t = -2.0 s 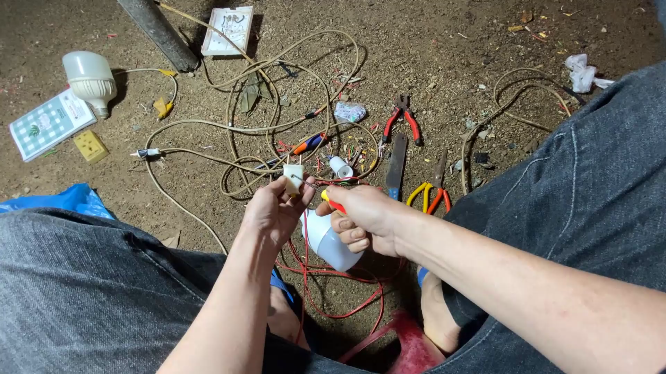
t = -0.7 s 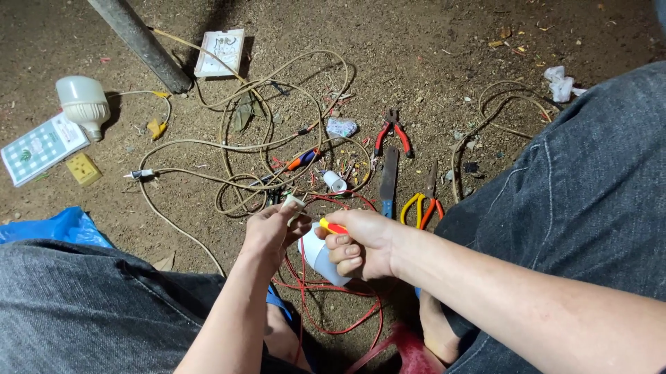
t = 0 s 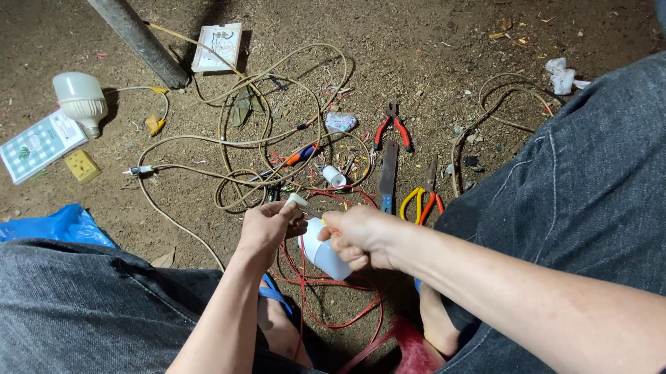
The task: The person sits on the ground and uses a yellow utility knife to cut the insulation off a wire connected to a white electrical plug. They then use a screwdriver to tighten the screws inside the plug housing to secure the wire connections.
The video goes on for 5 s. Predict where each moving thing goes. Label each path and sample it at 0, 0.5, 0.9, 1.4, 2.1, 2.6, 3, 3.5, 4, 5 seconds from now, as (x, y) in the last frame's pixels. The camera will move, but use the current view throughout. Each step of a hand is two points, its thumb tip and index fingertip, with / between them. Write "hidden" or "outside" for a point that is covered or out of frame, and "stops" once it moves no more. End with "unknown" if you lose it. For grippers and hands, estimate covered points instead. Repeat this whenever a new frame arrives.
white two-pin plug with red cord: (297, 202) (293, 197) (302, 214) (296, 202) (293, 214) (296, 221) (295, 215) (302, 228) (299, 219) (305, 211)
yellow and red screwdriver: (329, 224) (327, 221) (332, 230) (333, 219) (336, 221) (332, 230) (334, 227) (338, 244) (333, 231) (348, 235)
left hand: (292, 200)/(292, 204) (289, 196)/(290, 200) (298, 217)/(302, 223) (290, 204)/(292, 208) (296, 207)/(292, 221) (299, 218)/(296, 231) (294, 213)/(295, 224) (305, 229)/(303, 244) (299, 215)/(300, 230) (306, 208)/(307, 220)
right hand: (328, 213)/(323, 236) (326, 206)/(308, 232) (329, 238)/(338, 235) (331, 208)/(318, 234) (322, 221)/(326, 222) (326, 239)/(339, 245) (327, 232)/(335, 231) (336, 256)/(349, 257) (328, 228)/(333, 253) (343, 219)/(334, 249)

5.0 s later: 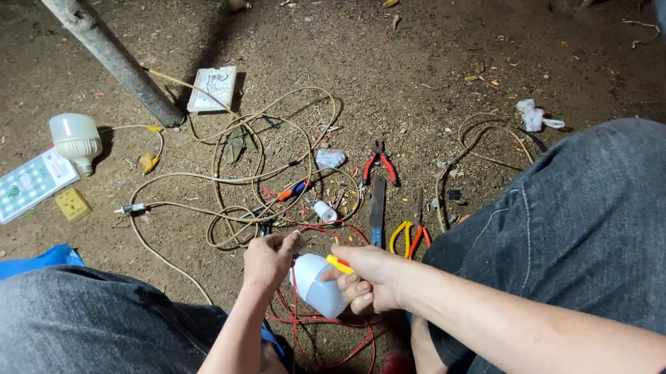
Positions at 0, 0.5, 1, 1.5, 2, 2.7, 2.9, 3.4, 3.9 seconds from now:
white two-pin plug with red cord: (296, 239) (304, 257) (298, 241) (302, 260) (301, 250) (296, 241) (297, 243) (298, 246) (303, 259)
left hand: (297, 236)/(297, 247) (304, 254)/(300, 264) (298, 240)/(299, 251) (301, 256)/(299, 271) (301, 249)/(301, 257) (295, 240)/(301, 250) (298, 242)/(302, 252) (297, 247)/(296, 254) (298, 255)/(299, 262)
right hand: (333, 248)/(324, 278) (332, 272)/(345, 272) (331, 258)/(331, 277) (333, 278)/(342, 277) (329, 274)/(326, 287) (336, 242)/(319, 263) (326, 269)/(322, 281) (321, 263)/(327, 286) (326, 278)/(333, 288)

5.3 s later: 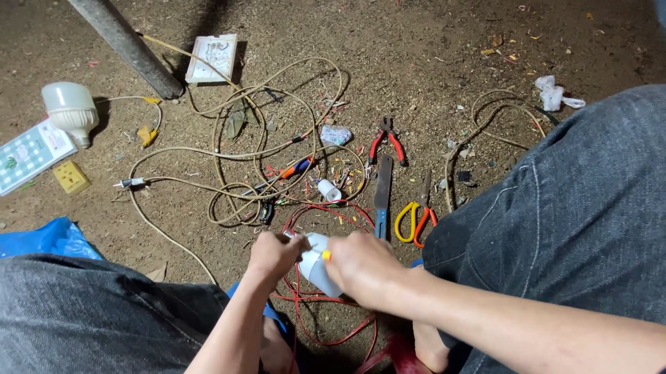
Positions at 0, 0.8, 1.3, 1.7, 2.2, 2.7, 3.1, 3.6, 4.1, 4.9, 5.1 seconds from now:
white two-pin plug with red cord: (293, 238) (290, 236) (300, 210) (303, 236) (303, 221) (299, 216) (304, 219) (302, 219) (305, 234) stops
yellow and red screwdriver: (328, 255) (327, 258) (333, 238) (331, 255) (335, 246) (333, 239) (333, 237) (334, 240) (335, 251) stops
left hand: (302, 239)/(302, 250) (305, 246)/(299, 256) (300, 211)/(299, 219) (299, 236)/(300, 241) (301, 220)/(300, 227) (298, 217)/(298, 223) (300, 218)/(304, 226) (298, 218)/(301, 227) (303, 233)/(302, 240) stops
right hand: (330, 266)/(337, 266) (341, 267)/(342, 259) (331, 233)/(330, 253) (331, 256)/(340, 256) (331, 250)/(338, 271) (331, 220)/(323, 249) (329, 236)/(330, 255) (324, 244)/(332, 247) (331, 260)/(347, 268) (332, 259)/(348, 265) (338, 249)/(341, 249)

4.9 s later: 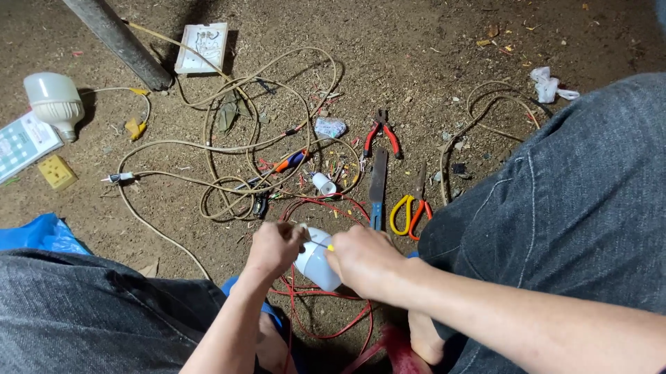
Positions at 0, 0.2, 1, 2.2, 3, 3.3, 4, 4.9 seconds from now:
white two-pin plug with red cord: (302, 231) (302, 231) (299, 236) (294, 216) (295, 231) stops
left hand: (303, 232)/(300, 236) (299, 231)/(300, 237) (295, 234)/(297, 245) (286, 215)/(291, 223) (292, 228)/(293, 240) (294, 227)/(299, 242) (290, 223)/(296, 240) (289, 226)/(292, 236)
right hand: (327, 258)/(343, 264) (333, 248)/(336, 248) (328, 260)/(339, 256) (322, 219)/(315, 250) (328, 252)/(339, 254) (327, 250)/(336, 258) (327, 223)/(319, 255) (325, 253)/(335, 251)

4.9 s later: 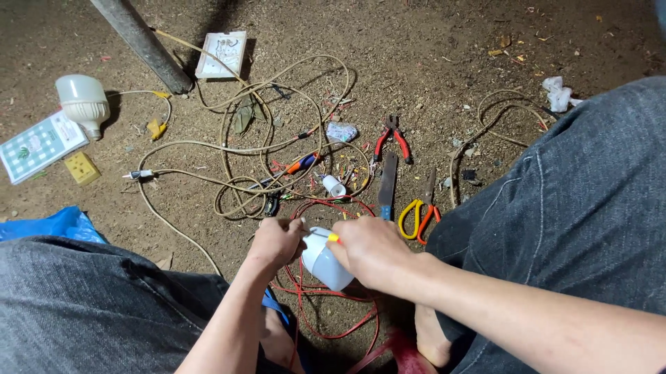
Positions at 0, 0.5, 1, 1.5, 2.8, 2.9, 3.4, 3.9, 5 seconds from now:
white two-pin plug with red cord: (302, 226) (297, 219) (300, 224) (303, 234) (303, 226) (301, 220) (300, 230) (298, 217) (274, 186)
yellow and red screwdriver: (334, 238) (332, 237) (342, 232) (329, 244) (333, 236) (338, 230) (331, 242) (326, 234) (337, 206)
left hand: (298, 223)/(300, 233) (297, 218)/(301, 228) (299, 221)/(304, 232) (302, 231)/(304, 241) (306, 223)/(307, 234) (301, 216)/(307, 228) (296, 225)/(301, 234) (299, 214)/(303, 228) (255, 186)/(275, 176)
right hand: (332, 248)/(342, 247) (330, 233)/(331, 261) (326, 234)/(337, 251) (333, 252)/(340, 253) (334, 242)/(343, 236) (323, 232)/(338, 236) (329, 251)/(343, 255) (331, 239)/(337, 230) (330, 202)/(324, 222)

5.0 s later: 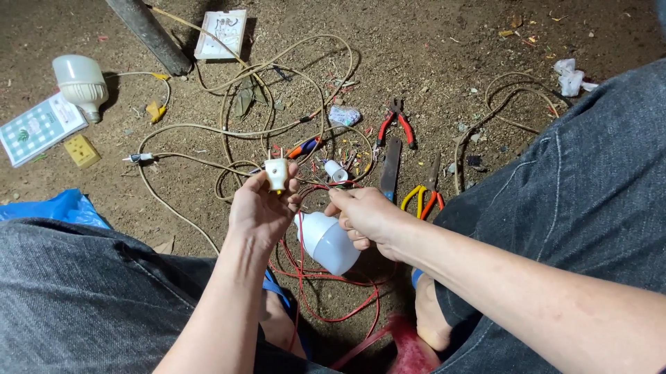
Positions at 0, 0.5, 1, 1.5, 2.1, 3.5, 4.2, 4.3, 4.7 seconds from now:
white two-pin plug with red cord: (277, 173) (279, 174) (280, 179) (284, 180) (287, 182) (308, 208) (312, 206) (305, 205) (310, 208)
yellow and red screwdriver: (341, 194) (330, 206) (325, 211) (326, 208) (329, 204) (341, 220) (346, 208) (347, 211) (343, 227)
left hand: (258, 173)/(279, 164) (262, 171)/(278, 170) (267, 178)/(280, 165) (263, 176)/(283, 165) (264, 176)/(287, 163) (314, 209)/(313, 217) (316, 205)/(317, 217) (309, 202)/(308, 212) (311, 208)/(308, 214)
right hand: (335, 191)/(328, 211) (319, 186)/(312, 212) (316, 194)/(317, 217) (318, 193)/(322, 212) (321, 193)/(327, 207) (346, 224)/(347, 228) (338, 182)/(335, 227) (351, 174)/(333, 224) (337, 228)/(343, 247)

